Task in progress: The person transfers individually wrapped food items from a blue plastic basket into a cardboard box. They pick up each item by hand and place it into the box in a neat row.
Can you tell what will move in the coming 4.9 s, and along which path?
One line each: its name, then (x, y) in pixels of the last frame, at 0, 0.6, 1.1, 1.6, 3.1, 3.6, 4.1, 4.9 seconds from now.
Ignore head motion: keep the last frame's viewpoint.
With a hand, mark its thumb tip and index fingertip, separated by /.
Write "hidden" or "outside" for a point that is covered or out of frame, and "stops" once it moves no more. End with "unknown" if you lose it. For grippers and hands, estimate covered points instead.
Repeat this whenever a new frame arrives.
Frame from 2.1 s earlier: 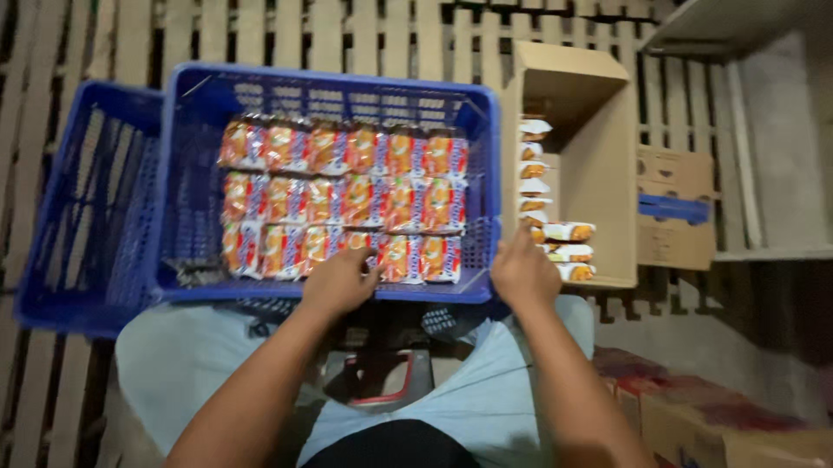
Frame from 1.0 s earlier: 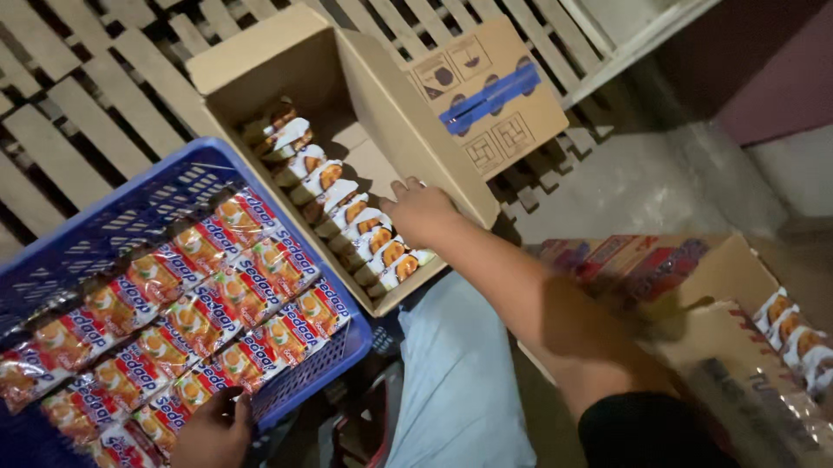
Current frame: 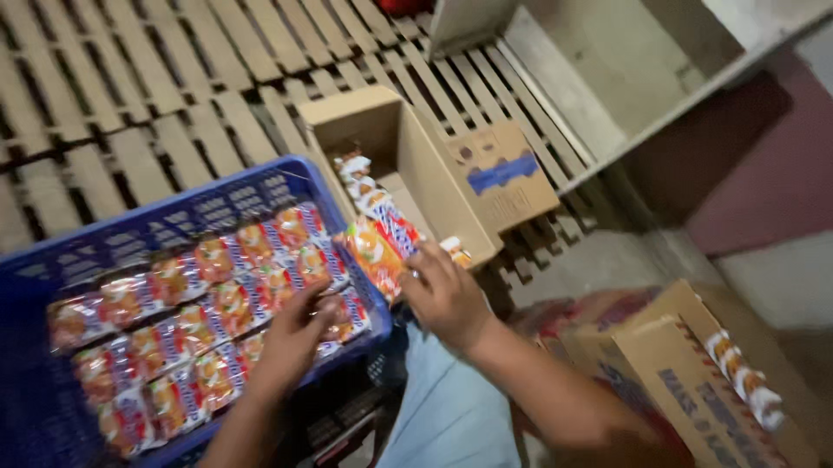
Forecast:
Sedaap instant noodle packet: (380, 250) (176, 357) (150, 342) (198, 322) (186, 328) stops
Sedaap instant noodle packet: (450, 246) (450, 246) (450, 246) (450, 246) (450, 246) (441, 249) (430, 253) (281, 352)
left hand: (333, 306)/(331, 283) (167, 380)/(133, 369) (142, 357)/(119, 344) (191, 329)/(178, 317) (278, 346)/(271, 355) (274, 352)/(272, 358) (273, 353)/(270, 360) (306, 368)/(290, 350)
right hand: (405, 272)/(407, 276) (343, 276)/(360, 225) (349, 281)/(360, 229) (351, 288)/(364, 234) (448, 217)/(445, 199) (449, 263)/(425, 251) (461, 256)/(456, 260) (304, 439)/(286, 401)

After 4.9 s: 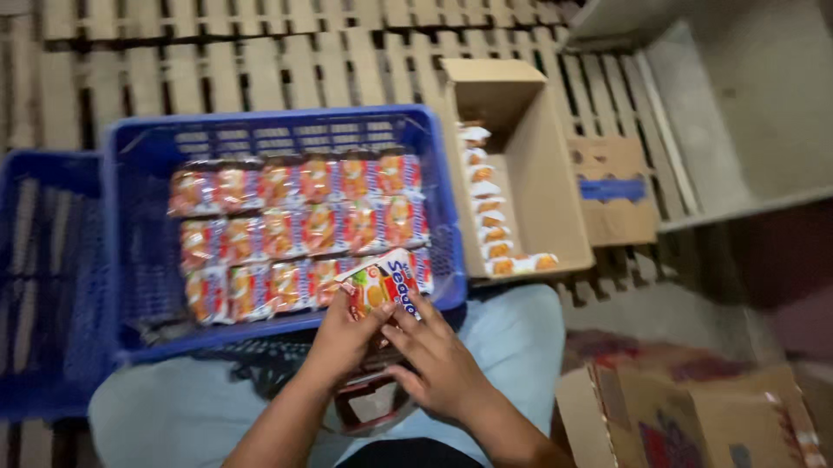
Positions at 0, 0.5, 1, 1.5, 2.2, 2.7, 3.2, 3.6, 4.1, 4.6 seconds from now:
Sedaap instant noodle packet: (381, 286) (208, 273) (244, 239) (243, 237) stops
Sedaap instant noodle packet: (535, 263) (535, 263) (535, 263) (535, 263) (535, 263) (535, 263) (542, 255) (549, 248) (559, 238) (428, 285)
left hand: (399, 308)/(384, 287) (203, 276)/(174, 265) (232, 241)/(219, 235) (236, 231)/(201, 225) (357, 295)/(346, 295) (360, 298)/(346, 299) (348, 304)/(345, 298) (361, 294)/(351, 289) (371, 293)/(361, 301) (427, 317)/(409, 280)
right hand: (387, 369)/(383, 329) (434, 243)/(479, 197) (441, 238)/(478, 192) (443, 240)/(475, 194) (463, 228)/(479, 199) (602, 215)/(600, 199) (549, 264)/(544, 273) (540, 270)/(532, 273) (602, 259)/(589, 256) (447, 352)/(445, 349)

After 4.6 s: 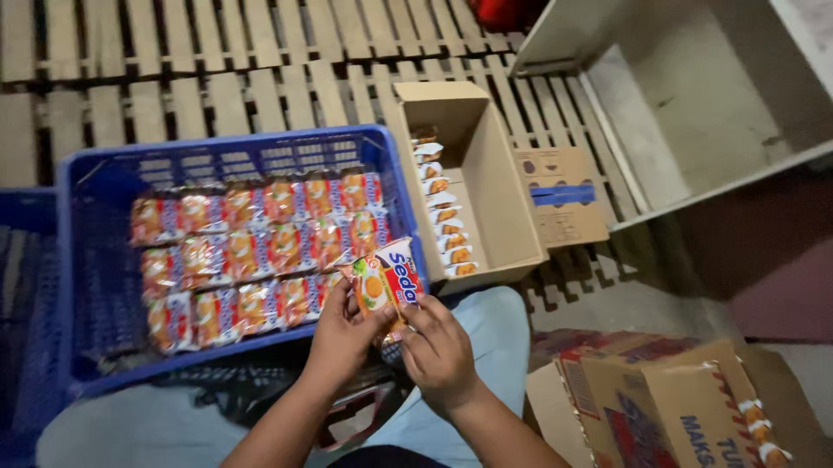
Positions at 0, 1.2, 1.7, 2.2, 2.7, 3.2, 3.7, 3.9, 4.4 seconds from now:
Sedaap instant noodle packet: (387, 278) (157, 254) (153, 255) (156, 264) stops
Sedaap instant noodle packet: (423, 137) (423, 137) (423, 137) (423, 137) (423, 137) (423, 137) (423, 137) (415, 148) (453, 128)
left hand: (389, 308)/(371, 277) (149, 263)/(147, 257) (163, 275)/(162, 264) (266, 298)/(272, 295) (298, 296)/(291, 301) (298, 302)/(289, 309) (273, 327)/(269, 322) (294, 306)/(284, 314) (299, 293)/(294, 297)
right hand: (404, 335)/(403, 332) (410, 260)/(432, 208) (408, 259)/(433, 210) (403, 258)/(430, 206) (457, 231)/(456, 220) (482, 150)/(478, 152) (436, 124)/(446, 137) (423, 158)/(424, 160) (478, 134)/(472, 141)

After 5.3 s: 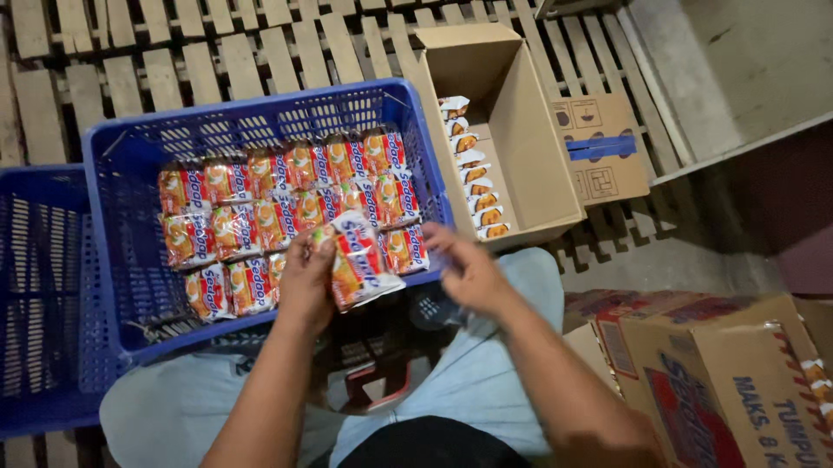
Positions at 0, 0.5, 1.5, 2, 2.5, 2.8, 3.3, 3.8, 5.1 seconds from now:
Sedaap instant noodle packet: (357, 261) (367, 236) (406, 247) stops
Sedaap instant noodle packet: (453, 105) (453, 105) (453, 105) (453, 105) (453, 105) (442, 104) (473, 85) (456, 201) (339, 264)
left hand: (332, 244)/(320, 232) (359, 224)/(347, 225) (355, 259)/(348, 248) (355, 261)/(341, 271) (354, 255)/(344, 268) (349, 256)/(340, 273) (353, 252)/(344, 264) (355, 262)/(349, 262) (323, 267)/(321, 257)
right hand: (447, 275)/(427, 250) (462, 224)/(465, 197) (461, 222)/(466, 197) (463, 222)/(470, 192) (497, 94)/(492, 104) (458, 78)/(461, 119) (504, 81)/(493, 93) (481, 235)/(492, 189) (459, 211)/(461, 180)

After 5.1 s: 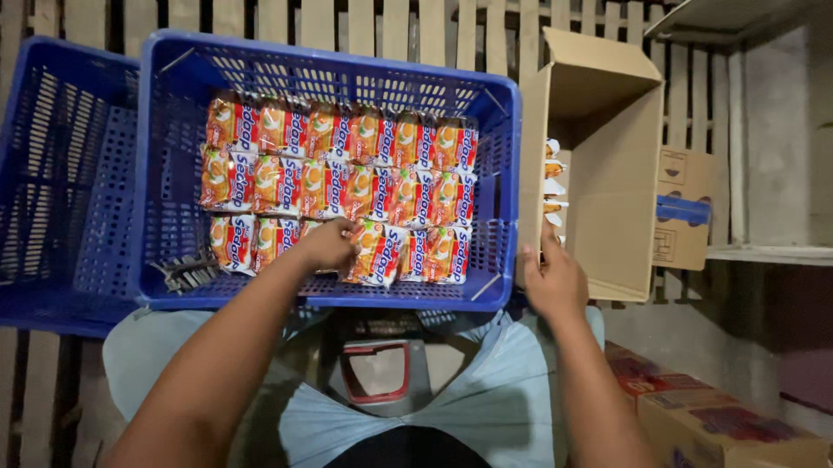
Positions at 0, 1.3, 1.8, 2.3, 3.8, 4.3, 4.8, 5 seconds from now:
Sedaap instant noodle packet: (376, 254) (407, 253) stops
Sedaap instant noodle packet: (552, 148) (552, 148) (552, 148) (552, 148) (516, 247) (376, 249) (336, 241) (360, 253)
left hand: (361, 255)/(359, 240) (387, 274)/(381, 250) (406, 276)/(391, 278) (402, 260)/(386, 274) (424, 277)/(425, 264) (358, 256)/(342, 229) (323, 241)/(322, 219) (344, 254)/(342, 245)
right hand: (528, 251)/(540, 217) (526, 256)/(540, 222) (526, 255)/(538, 217) (564, 224)/(554, 213) (527, 294)/(568, 238) (527, 250)/(552, 226) (517, 249)/(540, 221) (519, 249)/(538, 217)

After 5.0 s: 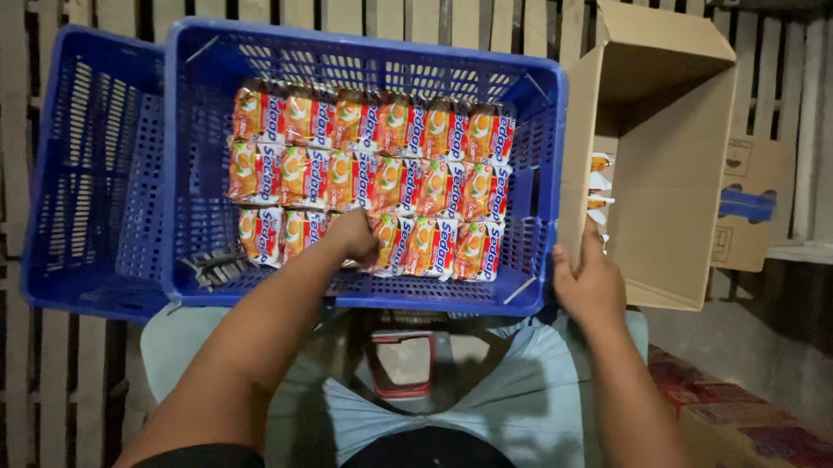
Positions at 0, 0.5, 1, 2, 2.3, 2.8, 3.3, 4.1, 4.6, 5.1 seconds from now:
Sedaap instant noodle packet: (601, 162) (601, 162) (601, 162) (601, 162) (594, 160) (677, 161) (575, 260) (343, 224) (341, 237) (340, 241)
left hand: (372, 244)/(370, 235) (373, 262)/(370, 249) (417, 272)/(401, 275) (404, 256)/(391, 257) (400, 258)/(392, 257) (416, 260)/(403, 262) (437, 267)/(440, 254) (330, 229)/(313, 202) (325, 250)/(323, 234) (330, 251)/(320, 260)
right hand: (560, 248)/(583, 214) (562, 249)/(588, 214) (558, 248)/(587, 218) (627, 150)/(618, 149) (593, 138)/(584, 174) (702, 161)/(686, 145) (567, 301)/(603, 225) (542, 236)/(596, 193) (547, 246)/(588, 200) (547, 249)/(587, 202)

